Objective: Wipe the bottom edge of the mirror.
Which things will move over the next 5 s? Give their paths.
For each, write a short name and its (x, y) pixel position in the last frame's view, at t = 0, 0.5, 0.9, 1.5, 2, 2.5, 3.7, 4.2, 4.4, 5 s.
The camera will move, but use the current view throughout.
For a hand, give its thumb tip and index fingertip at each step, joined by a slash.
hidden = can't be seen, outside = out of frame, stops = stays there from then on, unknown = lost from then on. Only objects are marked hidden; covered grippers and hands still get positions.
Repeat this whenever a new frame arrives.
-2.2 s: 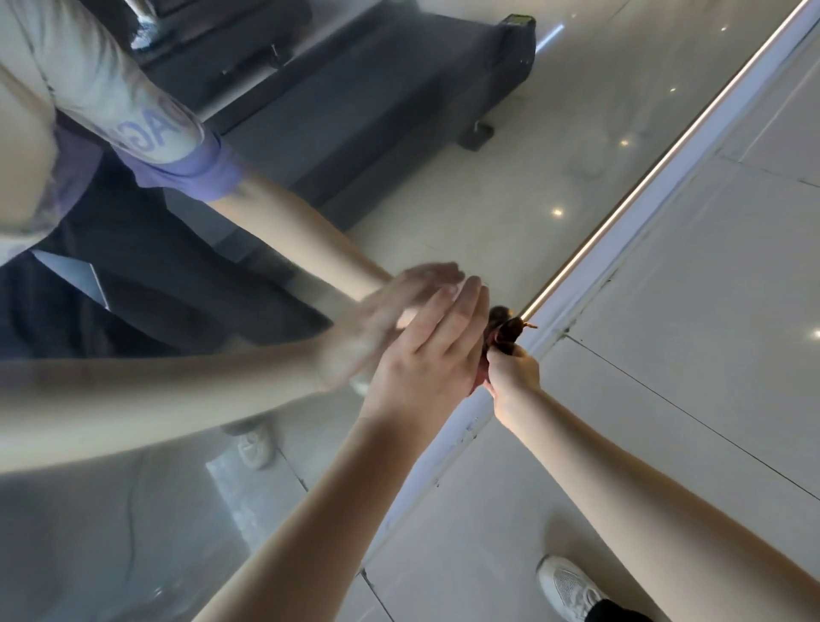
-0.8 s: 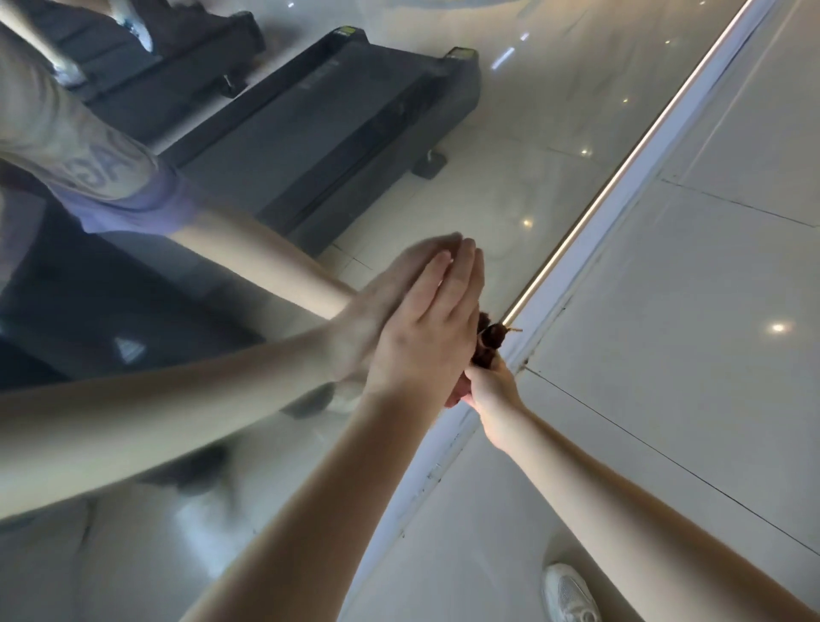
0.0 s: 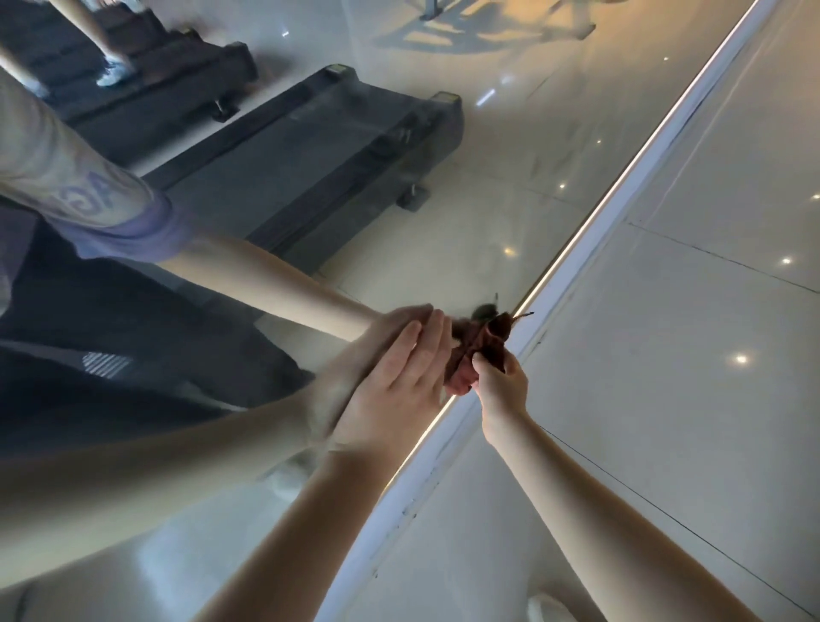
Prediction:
dark red cloth: (482, 351) (508, 318) (518, 301) (546, 252) (562, 232) (575, 219) (610, 179) (599, 200) (616, 178) (634, 151)
left hand: (430, 373)/(444, 329) (454, 347)/(448, 320) (472, 333)/(454, 317) (511, 290)/(494, 280) (559, 233)/(549, 217) (555, 234)/(539, 227) (599, 188)/(590, 181) (614, 173)/(621, 141) (612, 171)/(610, 148) (642, 129)/(631, 124)
right hand: (474, 362)/(472, 346) (505, 327)/(504, 316) (514, 306)/(510, 300) (540, 264)/(537, 255) (556, 242)/(550, 234) (569, 226)/(559, 224) (601, 187)/(601, 183) (593, 200)/(588, 199) (610, 181)/(602, 182) (624, 159)/(621, 154)

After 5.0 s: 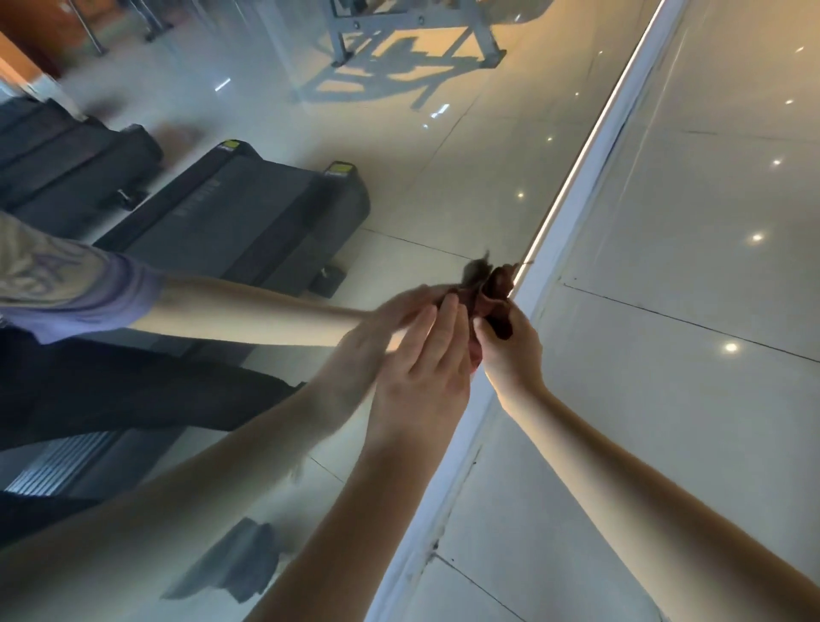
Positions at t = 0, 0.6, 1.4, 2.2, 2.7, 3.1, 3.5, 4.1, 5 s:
dark red cloth: (492, 304) (509, 264) (520, 273) (537, 237) (569, 158) (556, 194) (558, 195) (567, 188) (593, 120)
left hand: (451, 344)/(450, 313) (463, 335)/(443, 319) (513, 258)/(491, 239) (541, 202)/(522, 194) (538, 202)/(531, 174) (541, 195)/(526, 177) (552, 175)/(531, 157) (561, 172)/(550, 149) (582, 137)/(578, 107)
right hand: (479, 319)/(477, 308) (505, 269)/(498, 264) (517, 273)/(516, 274) (531, 241)/(532, 237) (563, 169)/(563, 166) (551, 195)/(546, 191) (558, 191)/(554, 196) (566, 186)/(562, 191) (587, 122)/(588, 118)

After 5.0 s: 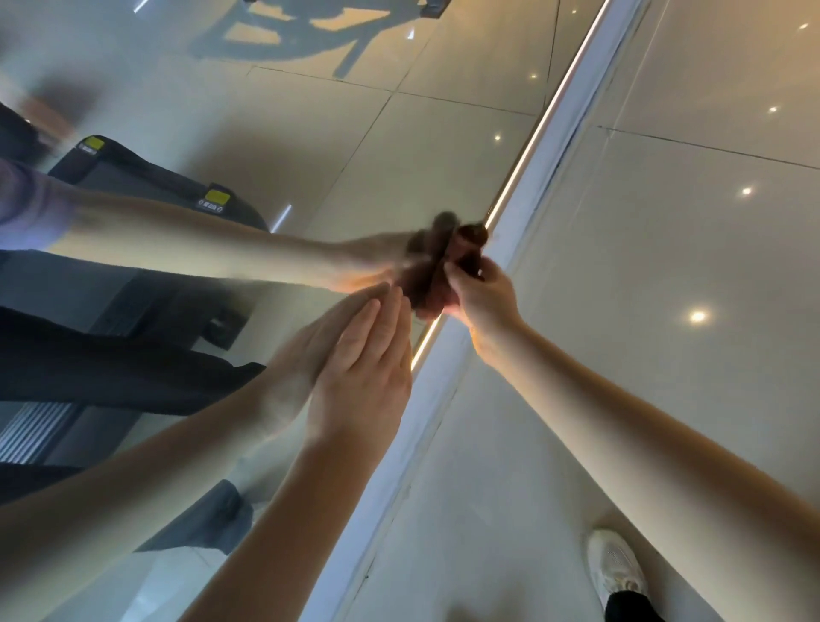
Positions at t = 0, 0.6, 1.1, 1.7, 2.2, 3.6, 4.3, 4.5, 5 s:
dark red cloth: (454, 263) (467, 241) (475, 239) (508, 159) (533, 107) (546, 116) (565, 55) (571, 62) (595, 18)
left hand: (397, 355)/(394, 301) (407, 329)/(401, 282) (443, 274)/(437, 213) (471, 207)/(466, 161) (511, 94)/(495, 89) (577, 5)/(556, 1) outside outside outside
right hand: (445, 267)/(448, 259) (459, 248)/(459, 242) (463, 249)/(461, 237) (499, 168)/(512, 144) (525, 109)/(526, 104) (524, 128)/(524, 119) (558, 68)/(556, 55) (569, 63)/(561, 61) (589, 20)/(584, 21)

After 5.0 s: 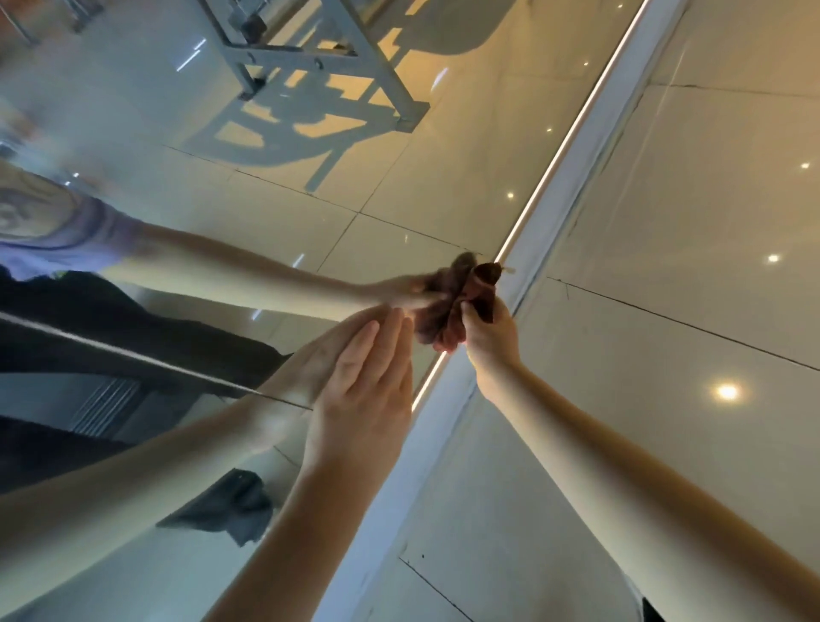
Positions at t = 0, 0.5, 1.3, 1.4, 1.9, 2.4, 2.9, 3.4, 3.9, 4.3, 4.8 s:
dark red cloth: (471, 300) (492, 240) (494, 267) (494, 261) (509, 243) (531, 208) (541, 181) (558, 155) (569, 138) (590, 93) (598, 69)
left hand: (406, 372)/(395, 323) (439, 300)/(427, 267) (463, 265)/(454, 221) (460, 254)/(466, 206) (462, 267)/(457, 216) (503, 196)/(497, 162) (523, 162)/(519, 113) (556, 108)/(551, 78) (589, 38)/(569, 32) (609, 14)/(576, 23) outside
right hand: (462, 307)/(462, 298) (487, 245)/(485, 233) (485, 277)/(481, 262) (486, 273)/(481, 255) (494, 263)/(485, 247) (520, 218)/(512, 213) (533, 190)/(532, 168) (551, 158)/(551, 145) (558, 143)/(559, 128) (581, 100)/(586, 80) (589, 72)/(595, 63)

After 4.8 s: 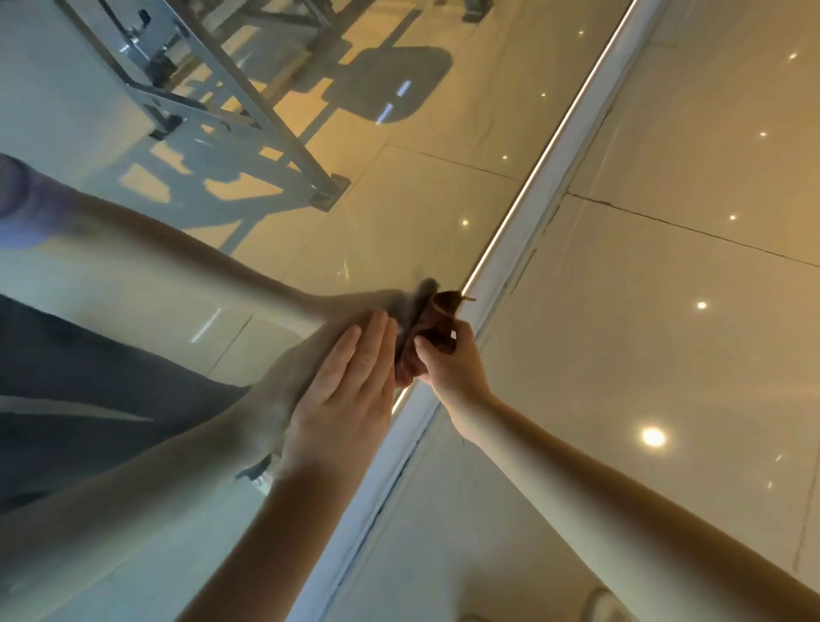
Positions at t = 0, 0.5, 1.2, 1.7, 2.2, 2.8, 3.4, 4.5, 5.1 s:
dark red cloth: (429, 331) (447, 320) (464, 280) (485, 240) (498, 221) (523, 176) (554, 123) (583, 83) (586, 85)
left hand: (382, 374)/(381, 320) (409, 347)/(405, 305) (440, 304)/(440, 262) (457, 273)/(450, 236) (498, 184)/(489, 157) (531, 139)/(514, 117) (527, 138)/(534, 100) (599, 23)/(571, 30) outside
right hand: (416, 338)/(429, 318) (439, 324)/(444, 313) (459, 284)/(466, 268) (481, 248)/(486, 232) (493, 224)/(501, 210) (523, 178)/(523, 168) (552, 129)/(550, 117) (578, 85)/(579, 80) (579, 82)/(584, 81)

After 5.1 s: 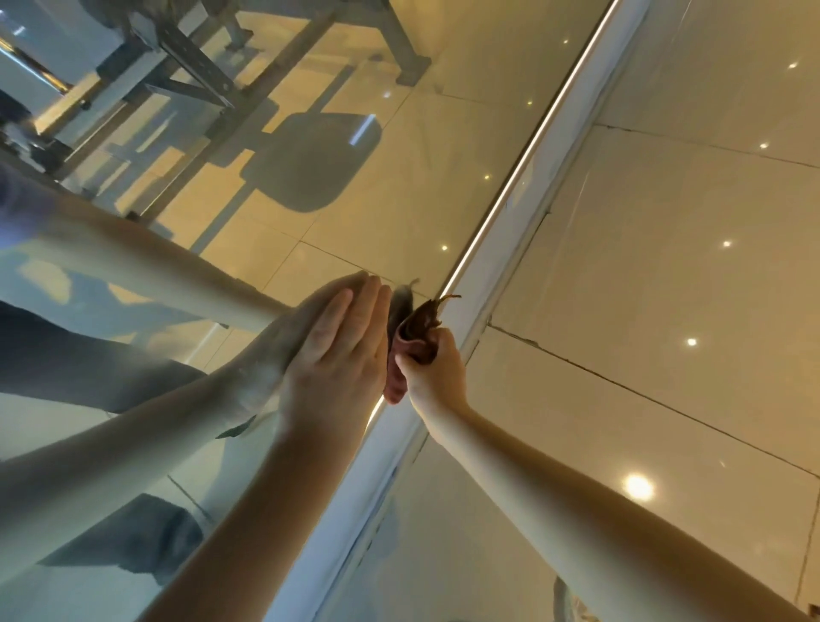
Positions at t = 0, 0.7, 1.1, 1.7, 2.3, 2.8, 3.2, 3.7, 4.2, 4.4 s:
dark red cloth: (413, 344) (448, 288) (468, 249) (503, 181) (527, 129) (547, 93) (547, 113) (572, 72) (589, 41) outside
left hand: (386, 331)/(374, 289) (405, 299)/(403, 252) (435, 246)/(434, 207) (482, 169)/(472, 153) (518, 102)/(498, 97) (530, 94)/(521, 60) (531, 86)/(541, 35) (559, 45)/outside outside outside
right hand: (399, 346)/(414, 330) (437, 289)/(448, 278) (462, 248)/(468, 241) (497, 177)/(500, 172) (527, 125)/(524, 120) (543, 90)/(542, 84) (543, 112)/(539, 106) (567, 66)/(562, 61) (586, 32)/(580, 37) outside

